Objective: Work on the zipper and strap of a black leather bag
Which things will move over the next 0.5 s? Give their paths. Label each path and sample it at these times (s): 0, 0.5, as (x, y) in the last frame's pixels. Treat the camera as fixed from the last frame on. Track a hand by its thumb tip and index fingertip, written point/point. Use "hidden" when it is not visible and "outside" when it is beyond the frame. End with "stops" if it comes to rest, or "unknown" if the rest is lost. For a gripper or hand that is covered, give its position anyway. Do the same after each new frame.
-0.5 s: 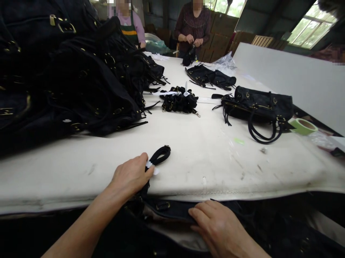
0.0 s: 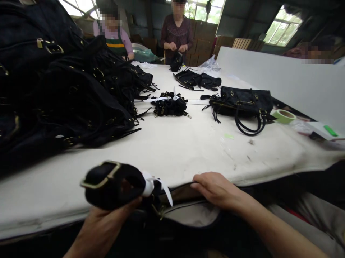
bundled black strap with white tag: (128, 186) (195, 217)
black leather bag with beige lining: (189, 215) (184, 198)
left hand: (142, 190)/(142, 183) (189, 213)/(193, 204)
right hand: (194, 186)/(199, 193) (191, 181)/(190, 176)

